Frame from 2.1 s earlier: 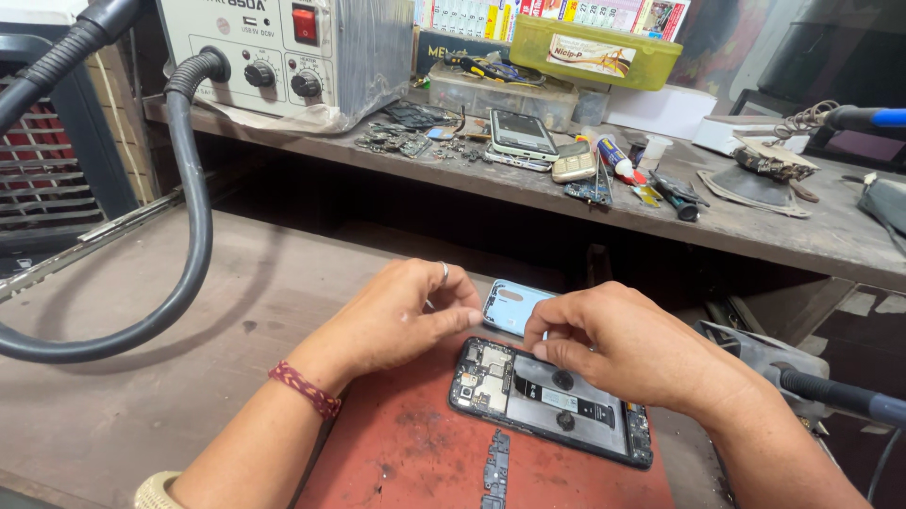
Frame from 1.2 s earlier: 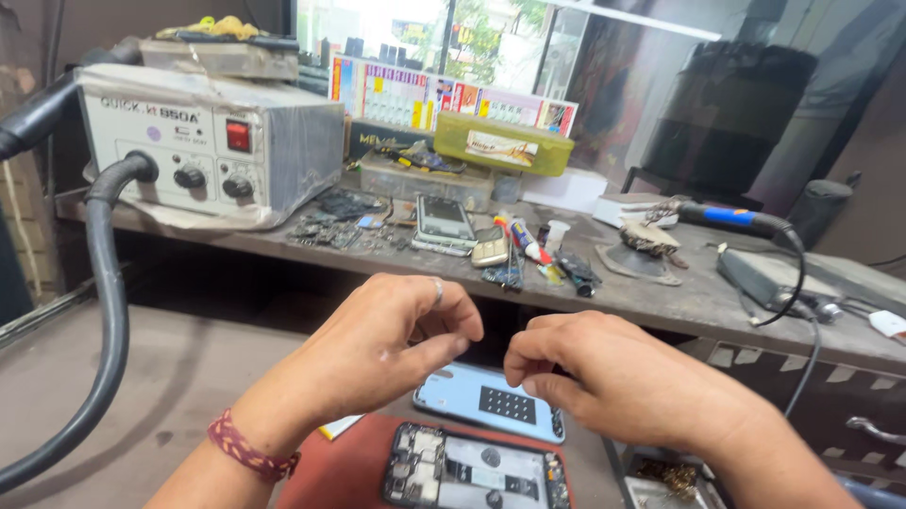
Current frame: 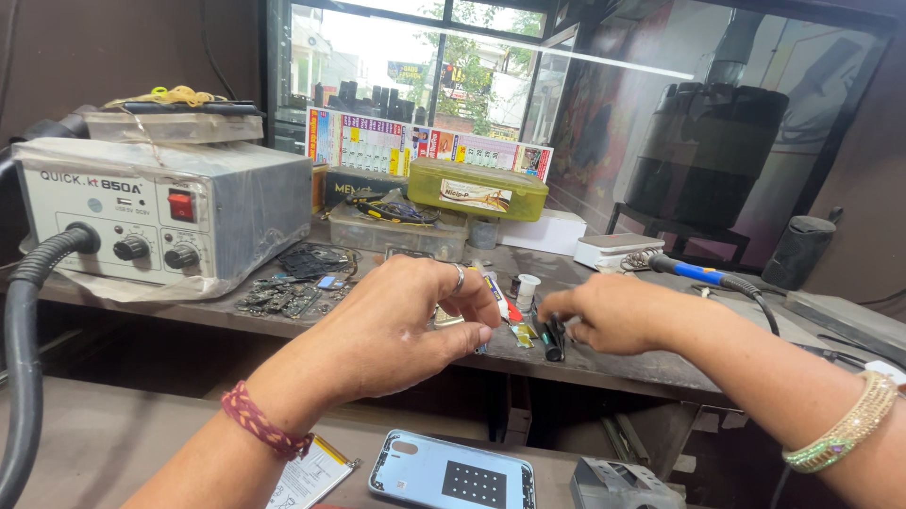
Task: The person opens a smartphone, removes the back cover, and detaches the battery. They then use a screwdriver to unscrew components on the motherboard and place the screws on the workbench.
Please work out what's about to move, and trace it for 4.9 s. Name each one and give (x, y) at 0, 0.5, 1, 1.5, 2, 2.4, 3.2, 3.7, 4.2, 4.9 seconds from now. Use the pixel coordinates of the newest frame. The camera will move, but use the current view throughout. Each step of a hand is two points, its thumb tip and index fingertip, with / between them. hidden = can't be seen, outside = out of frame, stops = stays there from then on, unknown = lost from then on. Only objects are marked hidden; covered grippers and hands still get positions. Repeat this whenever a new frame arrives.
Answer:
black and teal precision screwdriver: (548, 341) (548, 341) (547, 345) (550, 288) (532, 391) (513, 467) (466, 432) (467, 428) (397, 447) (376, 490)
flat black plastic motherboard cover: (555, 327) (570, 333) (585, 339) (600, 345) stops
left hand: (481, 334)/(484, 323) (493, 346)/(495, 337) (478, 353)/(483, 346) (465, 350)/(470, 329) (501, 410)/(532, 362) outside/(530, 482) (420, 499)/(431, 498) (356, 504)/(374, 491) outside outside/(371, 501)
right hand: (575, 332)/(541, 322) (609, 334)/(608, 321) (569, 359)/(528, 349) (563, 304)/(551, 278) (566, 370)/(554, 336) (536, 436)/(533, 376) (476, 433)/(480, 362) (455, 432)/(476, 340) (383, 476)/(393, 409) outside/(360, 496)

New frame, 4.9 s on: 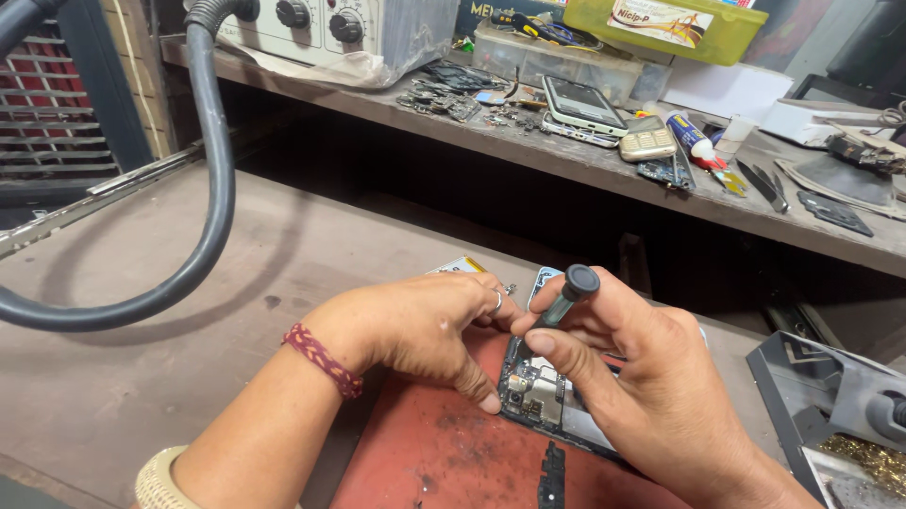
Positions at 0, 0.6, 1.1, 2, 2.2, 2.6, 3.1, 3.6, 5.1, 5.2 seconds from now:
black and teal precision screwdriver: (553, 312) (553, 311) (550, 313) (552, 317) (543, 324) (538, 322) (543, 310) stops
left hand: (483, 414)/(521, 332) (487, 416)/(530, 343) (487, 416)/(516, 337) (488, 419)/(520, 353) (488, 419)/(493, 346) (503, 415)/(517, 340) (520, 368)/(522, 347) (524, 371)/(520, 347) (505, 370)/(511, 353) (522, 361)/(524, 348)
right hand: (535, 340)/(536, 315) (531, 338)/(533, 316) (531, 335)/(534, 314) (554, 330)/(525, 313) (549, 342)/(514, 323) (544, 336)/(523, 311) (551, 324)/(528, 309) (545, 327)/(525, 307) (555, 319)/(536, 298) (554, 317)/(533, 299)

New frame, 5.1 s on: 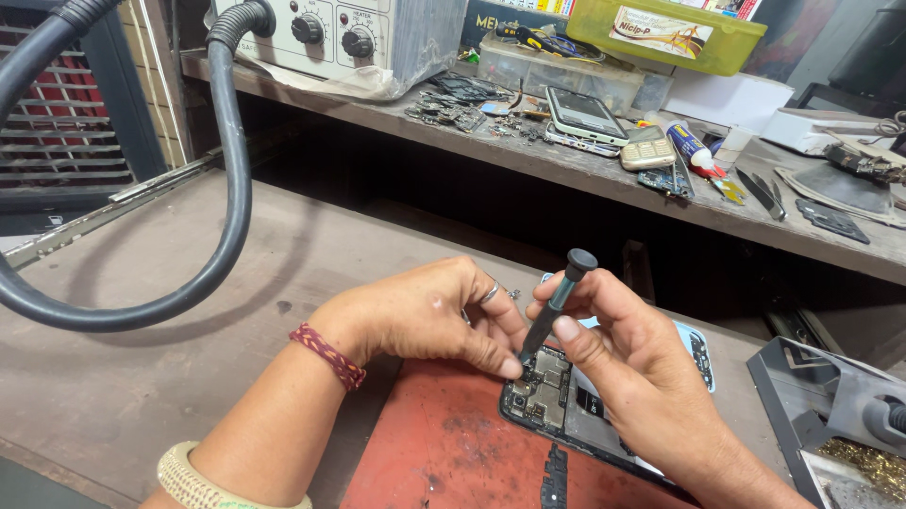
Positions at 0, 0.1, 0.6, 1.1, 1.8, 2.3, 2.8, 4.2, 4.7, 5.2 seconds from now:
black and teal precision screwdriver: (549, 312) (549, 314) (550, 312) (545, 307) (580, 298) (577, 300) (574, 301) (609, 286) (597, 293) (594, 297)
left hand: (509, 375)/(515, 358) (525, 365)/(528, 353) (526, 371)/(517, 352) (512, 376)/(510, 359) (501, 395)/(512, 376) (508, 370)/(513, 364) (469, 350)/(464, 343) (498, 436)/(528, 353) (491, 447)/(517, 354) (493, 428)/(532, 330)
right hand: (558, 324)/(540, 304) (557, 323)/(536, 306) (537, 341)/(532, 317) (545, 335)/(541, 297) (576, 311)/(580, 276) (572, 312)/(576, 281) (569, 314)/(571, 289) (603, 296)/(606, 280) (593, 307)/(594, 281) (589, 316)/(587, 288)

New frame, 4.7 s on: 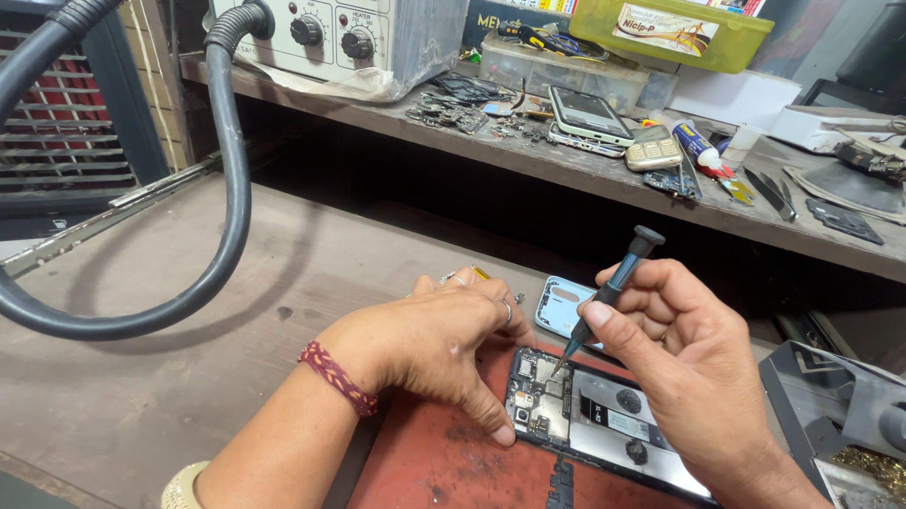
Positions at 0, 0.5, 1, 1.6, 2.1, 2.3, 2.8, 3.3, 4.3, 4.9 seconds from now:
black and teal precision screwdriver: (603, 298) (600, 303) (598, 304) (595, 310) (595, 309) (586, 312) (617, 298) (621, 300) (628, 297) (633, 290)
left hand: (495, 457)/(522, 361) (497, 437)/(537, 336) (506, 394)/(545, 339) (511, 373)/(545, 345) (518, 370)/(556, 341) (514, 372)/(558, 341) (518, 375)/(558, 328) (519, 373)/(557, 322) (515, 373)/(544, 346) (516, 371)/(530, 353)
right hand: (599, 314)/(600, 287) (594, 323)/(592, 293) (591, 324)/(589, 294) (589, 322)/(589, 289) (588, 330)/(589, 297) (582, 338)/(580, 304) (612, 315)/(620, 281) (610, 316)/(620, 292) (621, 306)/(631, 292) (622, 302)/(636, 287)

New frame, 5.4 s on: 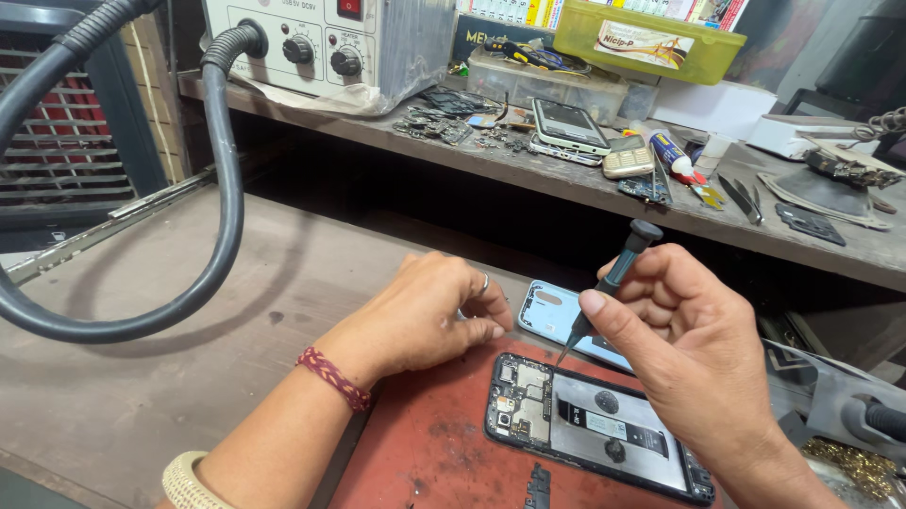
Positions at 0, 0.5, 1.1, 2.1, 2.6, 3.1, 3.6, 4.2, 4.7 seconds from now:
black and teal precision screwdriver: (603, 291) (594, 300) (602, 312) (677, 310) (711, 382) (710, 408) (711, 410) (705, 416) (711, 434)
left hand: (490, 333)/(501, 325) (503, 362)/(508, 332) (502, 390)/(514, 353) (520, 375)/(528, 339) (609, 476)/(629, 378) (635, 498)/(651, 394) (632, 492)/(643, 392) (632, 496)/(647, 394) (671, 500)/(676, 377)
right hand: (593, 303)/(606, 289) (583, 311)/(601, 305) (589, 310)/(605, 303) (671, 330)/(675, 305) (715, 415)/(712, 385) (705, 432)/(714, 414) (711, 435)/(718, 413) (708, 441)/(706, 419) (727, 452)/(686, 436)

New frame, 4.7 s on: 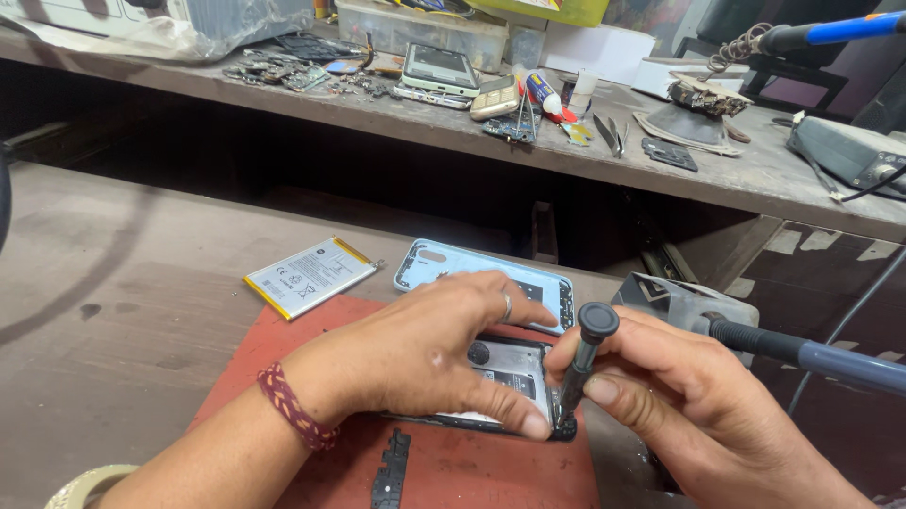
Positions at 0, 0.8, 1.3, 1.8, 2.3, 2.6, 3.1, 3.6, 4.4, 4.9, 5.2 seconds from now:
black and teal precision screwdriver: (578, 370) (572, 350) (577, 341) (572, 338) (583, 345) (571, 339) (574, 336) (575, 338) (564, 340) (556, 338) (567, 336)
left hand: (537, 443)/(549, 319) (572, 337)/(584, 316) (575, 338)/(597, 327) (589, 358)/(554, 334) (586, 333)/(600, 325) (581, 343)/(570, 323) (581, 323)/(596, 304) (589, 354)/(580, 305) (576, 334)/(596, 314) (587, 364)/(551, 312) (540, 432)/(543, 297)
right hand: (591, 386)/(556, 376) (591, 366)/(559, 340) (570, 374)/(576, 351) (555, 395)/(565, 371) (570, 377)/(551, 333) (572, 383)/(566, 350) (568, 369)/(554, 349) (568, 376)/(579, 342) (567, 377)/(544, 350) (549, 387)/(564, 370) (572, 376)/(547, 325)

